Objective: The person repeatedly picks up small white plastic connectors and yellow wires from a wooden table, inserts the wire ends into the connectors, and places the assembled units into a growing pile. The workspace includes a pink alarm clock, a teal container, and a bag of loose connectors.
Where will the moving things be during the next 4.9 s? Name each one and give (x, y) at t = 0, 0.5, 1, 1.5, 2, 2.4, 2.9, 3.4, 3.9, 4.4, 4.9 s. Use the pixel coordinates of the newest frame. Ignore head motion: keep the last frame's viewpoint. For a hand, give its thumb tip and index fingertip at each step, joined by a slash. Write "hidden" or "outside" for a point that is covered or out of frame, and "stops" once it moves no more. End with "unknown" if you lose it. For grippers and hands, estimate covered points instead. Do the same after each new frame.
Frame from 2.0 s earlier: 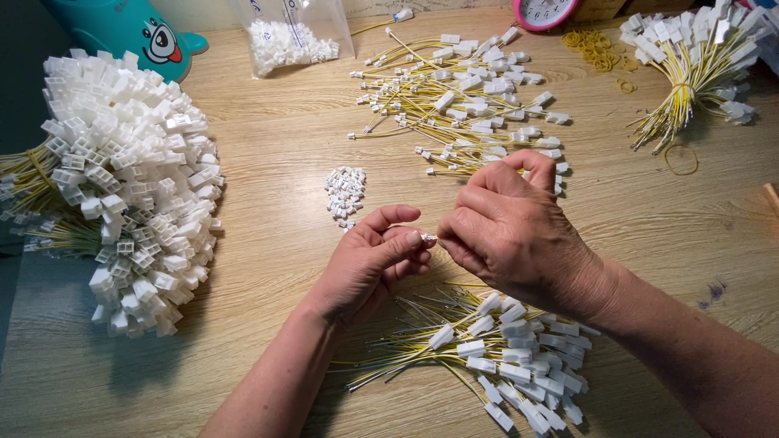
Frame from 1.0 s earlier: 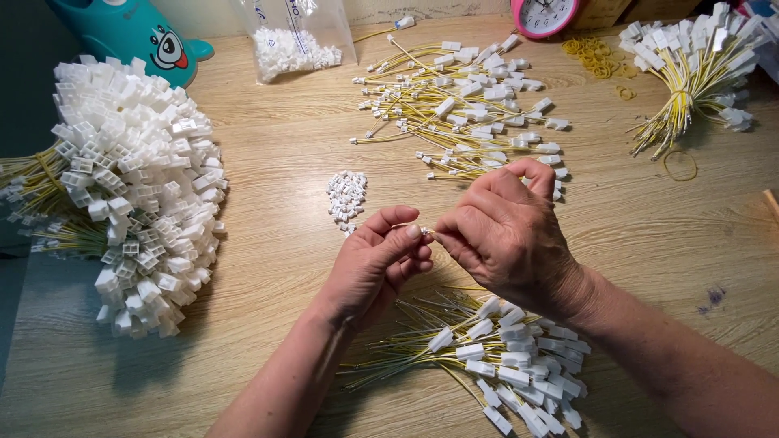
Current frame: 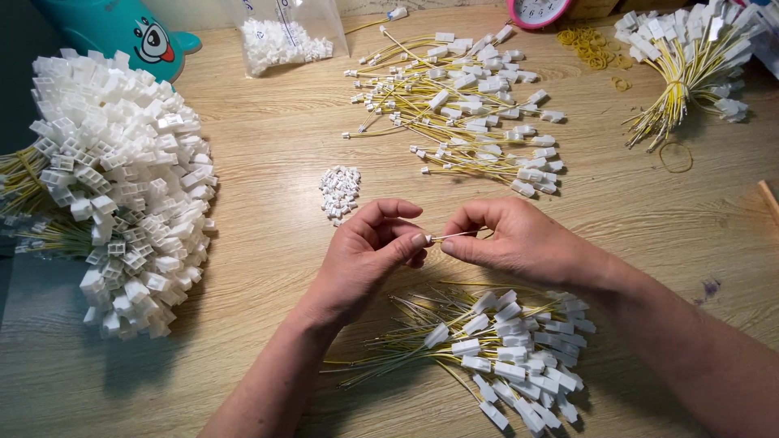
yellow and white wire pair with white plug: (467, 232) (467, 231) (474, 226) (450, 230) (450, 225) (458, 224) (467, 225) (467, 228) (468, 226) (471, 166) hidden
left hand: (424, 237)/(418, 212) (424, 237)/(420, 214) (431, 234)/(433, 231) (420, 226)/(426, 231) (422, 230)/(429, 232) (421, 231)/(428, 233) (422, 231)/(431, 233) (425, 235)/(431, 235) (426, 231)/(432, 235) (395, 205)/(399, 197) (446, 262)/(454, 246)
right hand: (447, 247)/(444, 247) (444, 250)/(443, 249) (444, 239)/(442, 234) (446, 244)/(448, 246) (441, 233)/(444, 240) (442, 235)/(446, 238) (442, 237)/(445, 238) (439, 238)/(443, 241) (443, 237)/(448, 239) (468, 165)/(467, 168) (549, 284)/(563, 286)

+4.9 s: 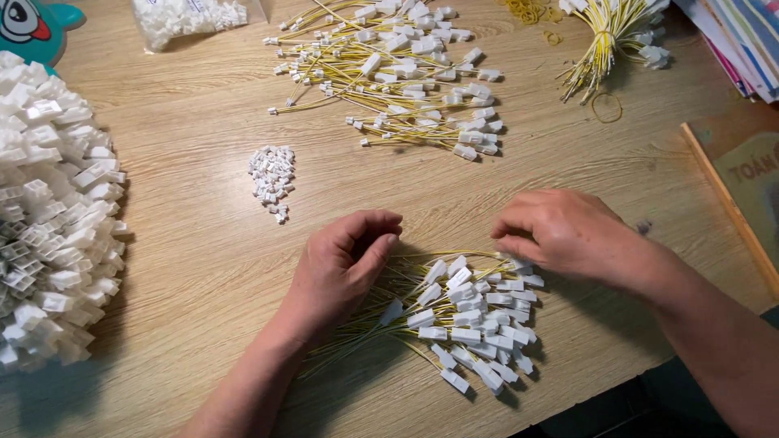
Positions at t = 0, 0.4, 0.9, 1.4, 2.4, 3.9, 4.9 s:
yellow and white wire pair with white plug: (460, 254) (469, 257) (420, 170) (375, 208) (383, 191) (350, 188) (343, 176)
left hand: (391, 234)/(398, 216) (401, 246)/(408, 229) (365, 209)/(367, 188) (353, 193)/(371, 199) (319, 185)/(324, 187) (280, 186)/(279, 191) (337, 175)/(337, 179)
right hand: (496, 243)/(510, 243) (483, 260)/(501, 259) (462, 172)/(475, 178) (396, 216)/(394, 204) (436, 197)/(433, 191) (352, 192)/(355, 196) (348, 178)/(349, 183)

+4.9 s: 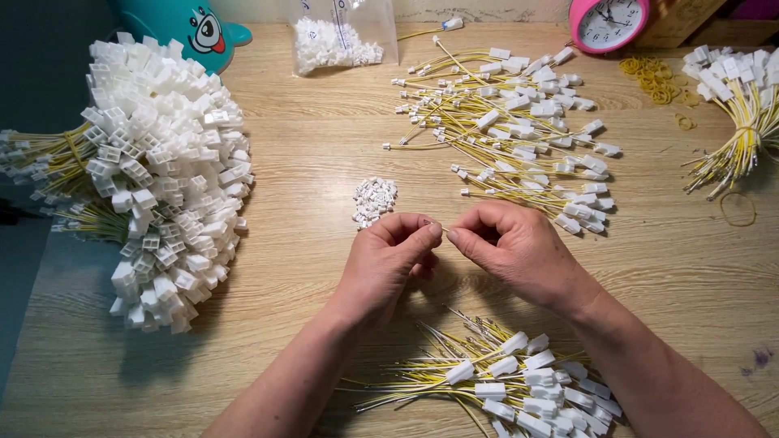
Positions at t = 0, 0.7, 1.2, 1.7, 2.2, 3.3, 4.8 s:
small white connector: (436, 225) hidden hidden (417, 217) (417, 217) (429, 227) (436, 228)
left hand: (439, 226)/(436, 228) (435, 228)/(431, 226) (429, 220)/(431, 220) (410, 212)/(424, 201) (411, 215)/(421, 202) (420, 221)/(428, 221) (429, 222)/(437, 218)

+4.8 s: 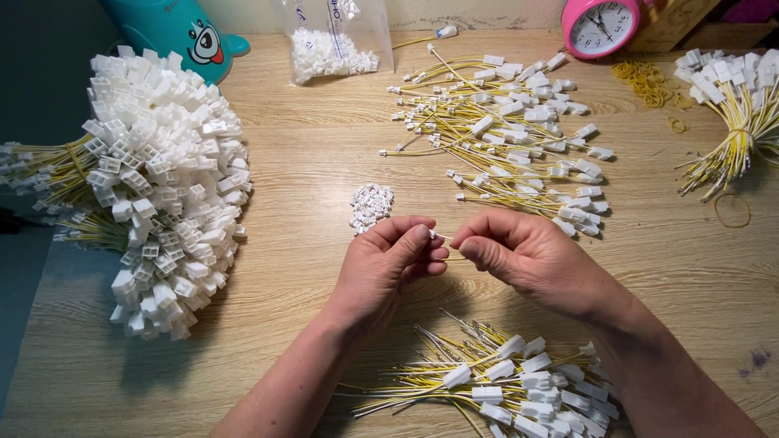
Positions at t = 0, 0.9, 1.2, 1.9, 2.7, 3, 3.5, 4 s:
left hand: (426, 227)/(433, 223) (421, 234)/(420, 217) (426, 238)/(430, 223) (427, 232)/(430, 243) (428, 235)/(436, 244) (429, 237)/(435, 244) (434, 240)/(439, 250) (429, 232)/(435, 241)
right hand: (460, 241)/(457, 253) (458, 253)/(455, 252) (462, 236)/(467, 241) (463, 238)/(470, 248) (460, 239)/(468, 249) (460, 240)/(468, 249) (464, 239)/(471, 253) (471, 245)/(479, 235)

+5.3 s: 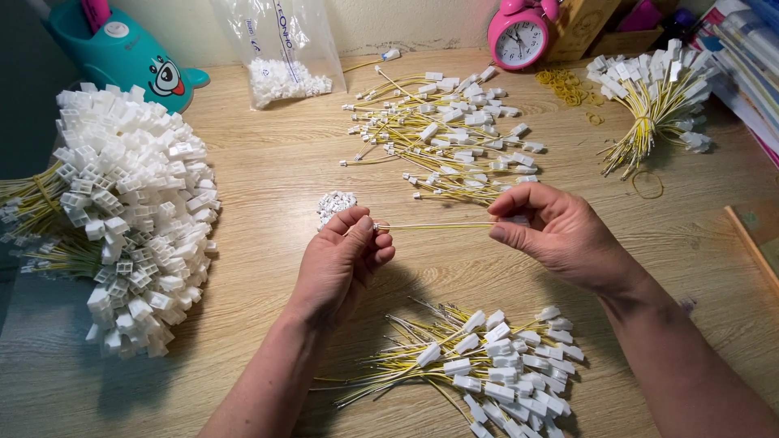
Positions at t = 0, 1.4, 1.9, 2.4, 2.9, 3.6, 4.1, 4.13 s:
yellow and white wire pair with white plug: hidden (453, 259) (451, 235) (454, 229) (445, 232) (398, 229) (405, 222) (406, 221)
left hand: (367, 220)/(369, 215) (377, 224)/(408, 230) (385, 233)/(393, 225) (392, 237)/(394, 230) (390, 232)/(392, 238) (384, 233)/(391, 234) (368, 205)/(356, 182) (367, 205)/(356, 184)
right hand: (491, 230)/(492, 209) (515, 261)/(508, 254) (509, 234)/(503, 229) (518, 224)/(507, 226) (499, 228)/(490, 226) (399, 225)/(404, 235) (405, 217)/(410, 228) (406, 217)/(411, 228)

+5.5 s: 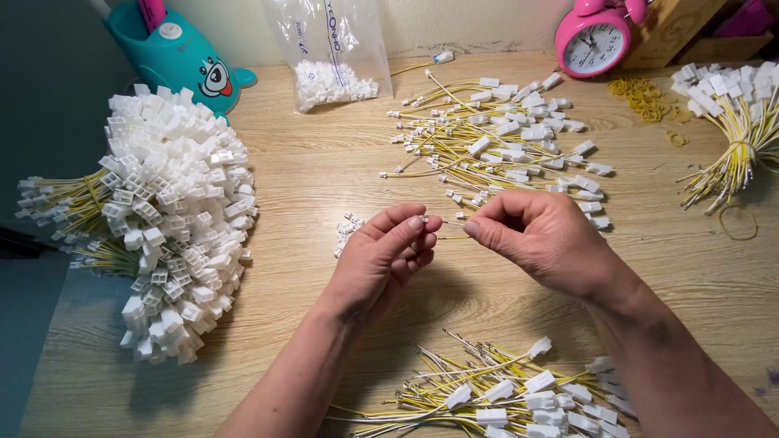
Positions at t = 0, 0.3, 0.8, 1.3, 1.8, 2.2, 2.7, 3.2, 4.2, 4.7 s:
yellow and white wire pair with white plug: (464, 229) (450, 226) (456, 236) (458, 243) (460, 247) (458, 251) (457, 250) (458, 248) (457, 246) (463, 244)
small white connector: (425, 219) (426, 223) (423, 230) (434, 238) (437, 242) stops
left hand: (419, 223)/(423, 209) (418, 227)/(423, 214) (420, 231)/(427, 219) (428, 242)/(431, 227) (432, 245)/(429, 222) (438, 250)/(431, 222) (437, 249)/(428, 219) (430, 244)/(423, 217) stops
right hand: (469, 226)/(470, 232) (454, 228)/(454, 237) (461, 233)/(462, 242) (466, 242)/(469, 250) (469, 245)/(474, 251) (467, 248)/(476, 253) (461, 241)/(471, 250) stops

